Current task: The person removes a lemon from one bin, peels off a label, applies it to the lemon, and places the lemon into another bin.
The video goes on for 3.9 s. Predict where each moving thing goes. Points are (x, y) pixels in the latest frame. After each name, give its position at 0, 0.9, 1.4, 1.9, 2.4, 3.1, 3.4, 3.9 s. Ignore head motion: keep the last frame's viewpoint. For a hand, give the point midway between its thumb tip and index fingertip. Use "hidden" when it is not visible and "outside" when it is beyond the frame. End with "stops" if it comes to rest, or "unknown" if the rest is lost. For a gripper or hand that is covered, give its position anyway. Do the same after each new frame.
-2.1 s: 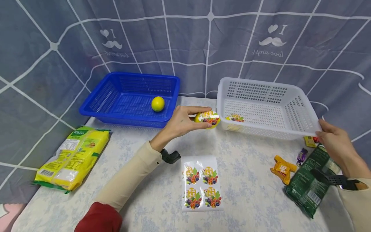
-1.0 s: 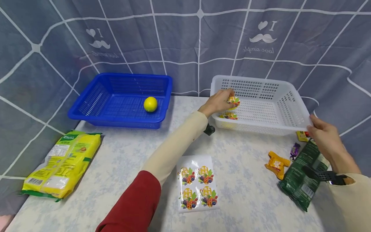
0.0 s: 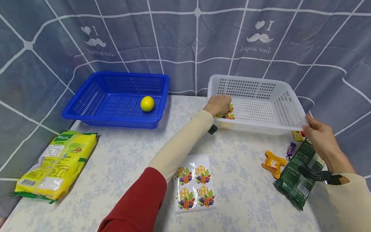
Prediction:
yellow lemon: (230, 108) (222, 109) stops
left hand: (226, 109) (195, 95) (155, 94) (146, 105) (150, 102) (143, 103) (145, 103) (140, 99)
right hand: (305, 118) (305, 114) (240, 95) (170, 101) (160, 104) stops

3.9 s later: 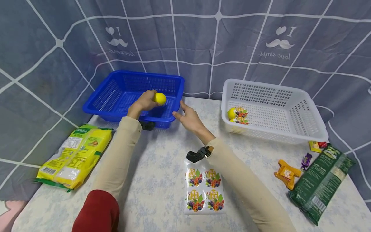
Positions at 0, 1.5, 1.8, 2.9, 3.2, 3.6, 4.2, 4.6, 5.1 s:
yellow lemon: (159, 99) (197, 109) (204, 112) (204, 129) (203, 129) (203, 131) (202, 135) stops
white sheet of fruit labels: (204, 186) (204, 186) (204, 186) (204, 186) (204, 186) (204, 185) (206, 167) (207, 164) (210, 154)
colorful fruit label: (194, 177) (194, 177) (194, 177) (194, 177) (194, 177) (194, 177) (197, 157) (198, 153) (201, 141)
left hand: (156, 99) (192, 106) (198, 109) (197, 126) (197, 127) (198, 128) (199, 131) (199, 130) (201, 128)
right hand: (176, 105) (197, 106) (202, 110) (204, 127) (208, 130) (207, 160) (212, 150) (213, 147) (220, 138)

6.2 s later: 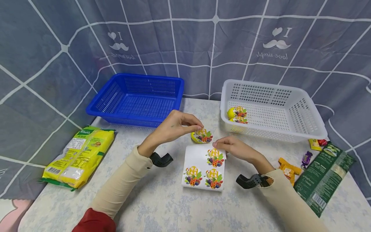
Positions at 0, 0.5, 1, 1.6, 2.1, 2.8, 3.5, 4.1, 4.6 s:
yellow lemon: (199, 137) (199, 137) (201, 135) (199, 138) (200, 141) (200, 142) (202, 138) (200, 138) (205, 131)
white sheet of fruit labels: (205, 167) (201, 177) stops
right hand: (213, 149) (204, 155) (201, 133) (195, 138) (196, 141) (196, 142) (197, 134) (196, 133) (202, 125)

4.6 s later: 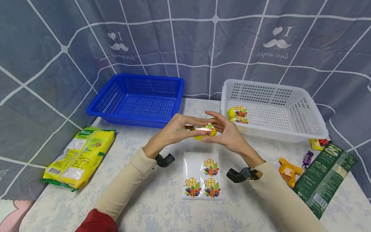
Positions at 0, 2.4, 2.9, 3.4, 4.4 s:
yellow lemon: (205, 131) (208, 123) (243, 116) (264, 117) hidden
colorful fruit label: (205, 129) (208, 120) (243, 113) (265, 115) hidden
left hand: (204, 130) (210, 121) (244, 114) (266, 115) unknown
right hand: (202, 125) (326, 121) unknown

